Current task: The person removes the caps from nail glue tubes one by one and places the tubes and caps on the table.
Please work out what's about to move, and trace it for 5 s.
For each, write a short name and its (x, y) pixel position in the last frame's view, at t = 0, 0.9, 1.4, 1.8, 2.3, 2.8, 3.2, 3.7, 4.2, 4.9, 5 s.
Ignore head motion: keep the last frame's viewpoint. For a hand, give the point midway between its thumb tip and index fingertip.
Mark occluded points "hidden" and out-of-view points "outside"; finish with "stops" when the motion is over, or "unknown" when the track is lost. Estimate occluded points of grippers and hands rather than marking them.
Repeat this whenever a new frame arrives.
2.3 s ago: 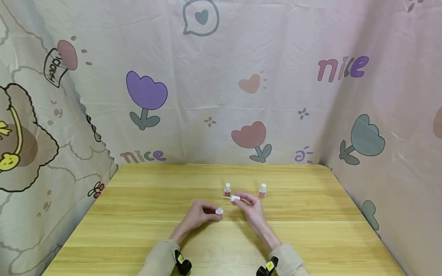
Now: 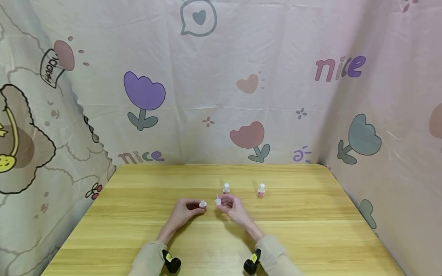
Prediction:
small pink nail glue bottle: (203, 205) (194, 200) (192, 198) (191, 196) stops
white nail glue brush cap: (218, 202) (205, 200) (201, 198) stops
left hand: (200, 210) (192, 204) (189, 202) (188, 200) (187, 198) (187, 197) (185, 197) (184, 197) (181, 199) (186, 202) (188, 202)
right hand: (213, 205) (198, 204) (195, 202) (194, 200) (193, 198) (194, 197) (195, 198) (198, 200) (203, 202) (216, 202) (218, 202)

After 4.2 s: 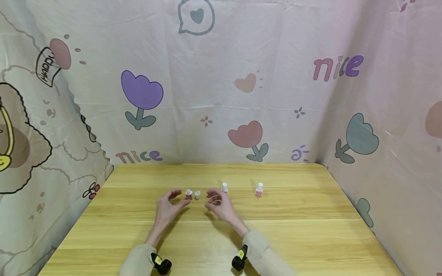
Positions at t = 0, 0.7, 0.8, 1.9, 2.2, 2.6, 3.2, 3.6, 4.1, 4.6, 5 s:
small pink nail glue bottle: (224, 190) (224, 190) (224, 190) (224, 190) (224, 190) (224, 190) (225, 191) (225, 191) (224, 194) (224, 197) (224, 200)
white nail glue brush cap: (224, 186) (224, 186) (224, 186) (224, 186) (224, 186) (224, 186) (225, 186) (225, 187) (225, 189) (225, 192) (224, 195)
left hand: (179, 198) (184, 202) (186, 202) (211, 199) (215, 196) (217, 193) (220, 192) (220, 192) (221, 195) (221, 200) (222, 205)
right hand: (201, 201) (214, 201) (216, 201) (233, 199) (236, 200) (239, 200) stops

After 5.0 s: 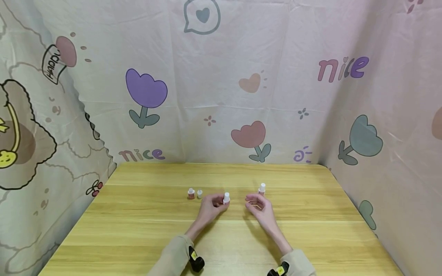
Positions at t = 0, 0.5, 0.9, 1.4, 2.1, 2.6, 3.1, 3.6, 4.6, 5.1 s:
small pink nail glue bottle: (227, 200) (226, 204) (225, 205) (225, 206) stops
white nail glue brush cap: (227, 195) (227, 199) (225, 200) (225, 201) stops
left hand: (224, 204) (224, 209) (222, 210) (222, 211) stops
right hand: (242, 203) (242, 203) (240, 203) (235, 206) (224, 207) stops

